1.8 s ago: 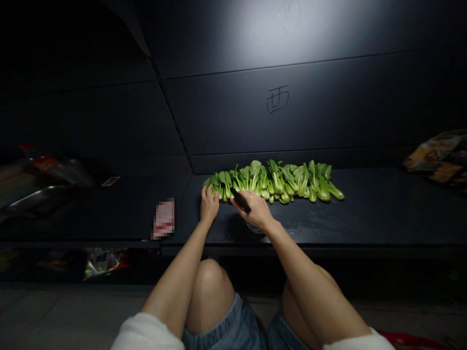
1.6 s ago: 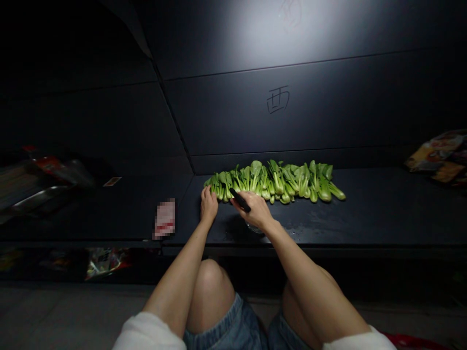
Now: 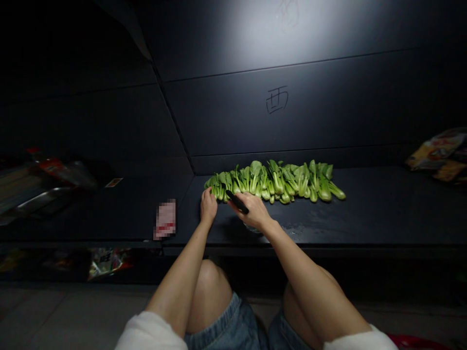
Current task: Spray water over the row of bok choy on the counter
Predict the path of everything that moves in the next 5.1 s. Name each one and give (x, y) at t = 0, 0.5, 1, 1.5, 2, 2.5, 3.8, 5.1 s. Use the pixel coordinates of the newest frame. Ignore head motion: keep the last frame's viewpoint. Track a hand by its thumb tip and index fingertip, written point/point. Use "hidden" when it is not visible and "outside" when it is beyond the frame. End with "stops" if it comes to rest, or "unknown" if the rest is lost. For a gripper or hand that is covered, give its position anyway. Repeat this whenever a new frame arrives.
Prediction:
clear spray bottle with black head: (245, 211) (258, 211) (267, 212) (278, 210) (287, 210) (290, 208) (307, 207) (318, 211)
left hand: (211, 194)/(213, 187) (215, 194)/(217, 187) (219, 194)/(220, 188) (237, 191)/(237, 181) (252, 192)/(249, 181) (252, 192)/(249, 181) (255, 192)/(254, 181) (264, 192)/(262, 180)
right hand: (230, 203)/(232, 202) (243, 199)/(243, 199) (253, 197)/(254, 201) (263, 194)/(264, 201) (274, 192)/(276, 201) (278, 190)/(279, 200) (299, 188)/(296, 197) (312, 188)/(307, 197)

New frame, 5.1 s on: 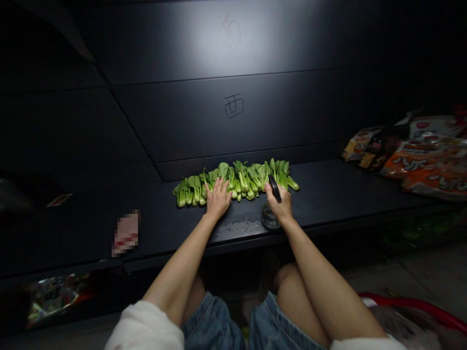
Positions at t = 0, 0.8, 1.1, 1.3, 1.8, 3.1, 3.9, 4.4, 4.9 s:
clear spray bottle with black head: (274, 203) (267, 204) (262, 206) (255, 207) (250, 208) (224, 213) (217, 214) (214, 213) (212, 213)
left hand: (231, 192)/(229, 181) (226, 192)/(225, 182) (224, 192)/(223, 182) (223, 192)/(222, 182) (220, 192)/(218, 182) (197, 200)/(195, 191) (191, 200)/(188, 192) (184, 200)/(182, 193) (181, 200)/(180, 194)
right hand: (267, 184)/(265, 192) (258, 187)/(259, 197) (252, 189)/(254, 198) (246, 191)/(248, 198) (238, 194)/(240, 199) (210, 200)/(214, 203) (201, 203)/(205, 206) (197, 203)/(203, 207) (194, 206)/(200, 208)

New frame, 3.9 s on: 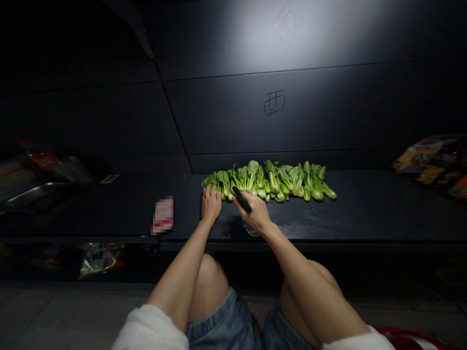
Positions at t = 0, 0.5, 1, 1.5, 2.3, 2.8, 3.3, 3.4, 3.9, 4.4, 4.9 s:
clear spray bottle with black head: (248, 211) (244, 209) (242, 209) (236, 211) (234, 213) (239, 211) (244, 210) (245, 210) (250, 209) (259, 207) (264, 208)
left hand: (219, 193)/(215, 185) (212, 192)/(210, 186) (209, 192)/(208, 186) (205, 192)/(206, 186) (204, 193)/(206, 186) (205, 193)/(206, 186) (208, 193)/(209, 186) (209, 193)/(210, 186) (217, 193)/(218, 185) (231, 193)/(231, 185) (231, 193)/(230, 186)
right hand: (234, 198)/(236, 201) (229, 197)/(233, 201) (226, 199)/(230, 202) (221, 203)/(225, 203) (218, 206)/(223, 205) (223, 202)/(227, 203) (228, 198)/(231, 200) (229, 198)/(232, 201) (236, 194)/(239, 201) (247, 192)/(249, 200) (252, 191)/(255, 200)

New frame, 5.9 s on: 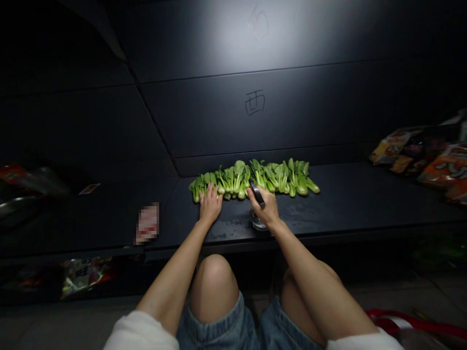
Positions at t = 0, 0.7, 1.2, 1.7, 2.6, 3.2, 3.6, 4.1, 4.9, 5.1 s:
clear spray bottle with black head: (259, 206) (263, 207) (267, 205) (274, 199) (282, 197) (285, 201) (292, 199) (296, 202) (295, 204) (290, 204)
left hand: (220, 195)/(219, 187) (235, 193)/(234, 183) (238, 193)/(237, 183) (240, 192)/(240, 181) (252, 192)/(252, 181) (256, 191)/(255, 181) (253, 191)/(253, 181) (254, 192)/(254, 182) (251, 191)/(250, 182) (249, 191)/(248, 182)
right hand: (248, 190)/(251, 199) (251, 189)/(254, 198) (257, 187)/(258, 196) (266, 183)/(264, 190) (275, 182)/(273, 184) (275, 184)/(273, 189) (284, 183)/(283, 188) (289, 184)/(288, 192) (286, 186)/(285, 194) (281, 188)/(280, 194)

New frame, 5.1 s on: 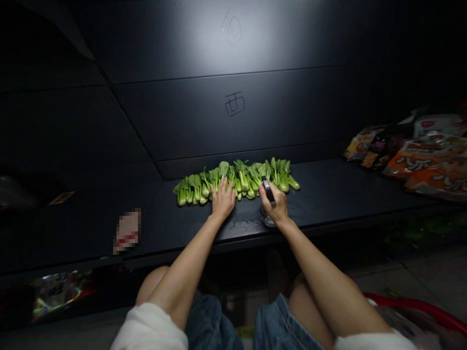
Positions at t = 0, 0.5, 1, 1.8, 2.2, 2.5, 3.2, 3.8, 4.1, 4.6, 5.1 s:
clear spray bottle with black head: (270, 202) (264, 204) (257, 205) (242, 201) (235, 198) (233, 202) (230, 205) (224, 207) (220, 211) stops
left hand: (234, 192)/(233, 182) (228, 193)/(227, 183) (228, 193)/(227, 183) (214, 197)/(212, 186) (206, 197)/(204, 187) (203, 199)/(201, 189) (197, 199)/(193, 192) stops
right hand: (261, 187)/(261, 193) (255, 189)/(255, 195) (248, 190)/(249, 196) (230, 184)/(233, 188) (220, 188)/(225, 192) (217, 195)/(221, 195) (216, 201)/(220, 198) (212, 204)/(214, 199) (209, 211)/(208, 204) stops

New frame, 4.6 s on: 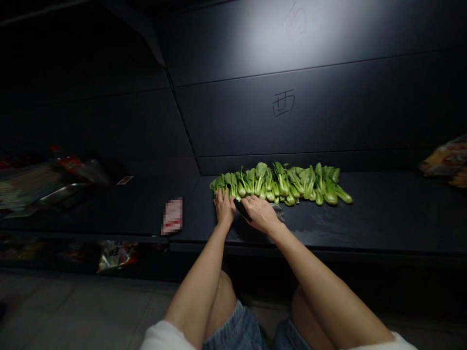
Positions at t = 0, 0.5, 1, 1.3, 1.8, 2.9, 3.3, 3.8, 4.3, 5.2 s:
clear spray bottle with black head: (255, 214) (256, 212) (261, 208) (262, 208) (264, 207) (269, 205) (274, 204) (276, 205) (280, 206) (292, 209)
left hand: (231, 197)/(227, 189) (231, 197)/(228, 190) (234, 197)/(229, 189) (235, 198)/(231, 189) (243, 198)/(239, 188) (245, 198)/(241, 187) (250, 198)/(246, 187) (252, 198)/(248, 186) stops
right hand: (245, 212)/(243, 205) (246, 211)/(244, 205) (251, 202)/(251, 199) (251, 201)/(252, 198) (255, 201)/(254, 197) (259, 199)/(257, 193) (263, 200)/(259, 189) (265, 199)/(263, 192) (270, 200)/(268, 194) (282, 204)/(280, 198)

